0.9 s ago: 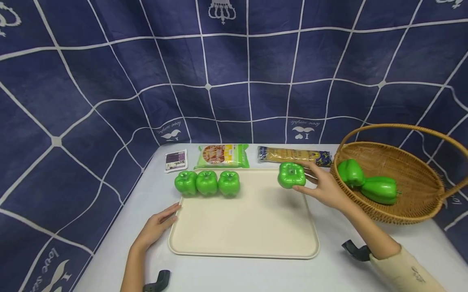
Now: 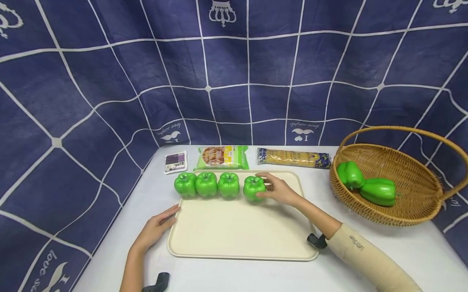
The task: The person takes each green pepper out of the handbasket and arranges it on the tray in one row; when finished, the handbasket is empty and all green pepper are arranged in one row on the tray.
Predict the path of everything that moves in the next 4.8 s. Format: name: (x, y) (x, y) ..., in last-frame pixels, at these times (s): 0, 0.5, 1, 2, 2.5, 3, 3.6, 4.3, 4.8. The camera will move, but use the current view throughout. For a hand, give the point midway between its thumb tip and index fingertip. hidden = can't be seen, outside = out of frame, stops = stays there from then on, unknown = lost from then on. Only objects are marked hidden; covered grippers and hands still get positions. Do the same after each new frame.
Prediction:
green bell pepper: (378, 191) (378, 191) (378, 191) (378, 191) (378, 191) (378, 191) (380, 191) (382, 189) (386, 181)
right hand: (255, 186) (252, 182) (252, 181) (266, 185) (338, 177) (384, 174) (381, 184) (381, 185) (387, 178)

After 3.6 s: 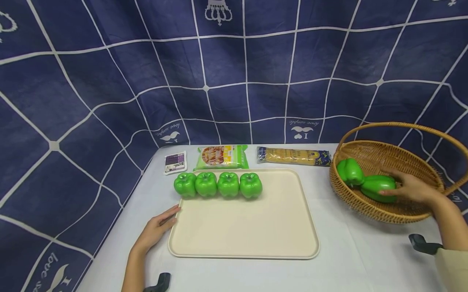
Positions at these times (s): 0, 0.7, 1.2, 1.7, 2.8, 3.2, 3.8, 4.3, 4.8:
green bell pepper: (379, 188) (381, 187) (385, 178) (377, 171) (287, 188) (287, 191) (277, 187) stops
right hand: (381, 181) (382, 183) (388, 175) (374, 167) (278, 186) (280, 190) (273, 187) stops

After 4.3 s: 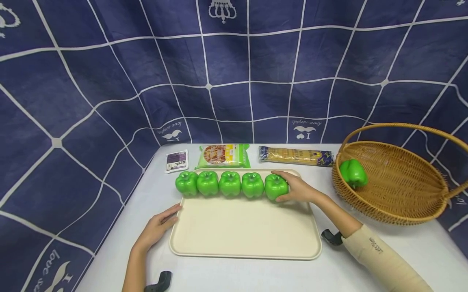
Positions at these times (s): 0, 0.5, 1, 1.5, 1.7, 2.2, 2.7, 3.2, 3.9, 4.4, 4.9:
green bell pepper: (353, 173) (353, 173) (353, 173) (353, 173) (353, 173) (353, 173) (355, 176) (362, 180) (363, 178) (367, 176) (370, 171)
right hand: (273, 187) (273, 188) (297, 181) (360, 167) (361, 168) (355, 174) (357, 172) (360, 175) (361, 177) (366, 172) (372, 164)

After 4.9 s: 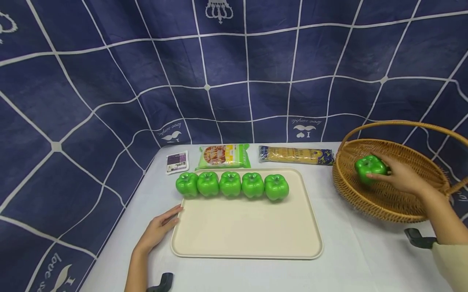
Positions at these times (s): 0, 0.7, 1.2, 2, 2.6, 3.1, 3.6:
green bell pepper: (370, 170) (356, 171) (314, 174) (303, 188) stops
right hand: (372, 162) (363, 169) (316, 173) (303, 185) (299, 186) stops

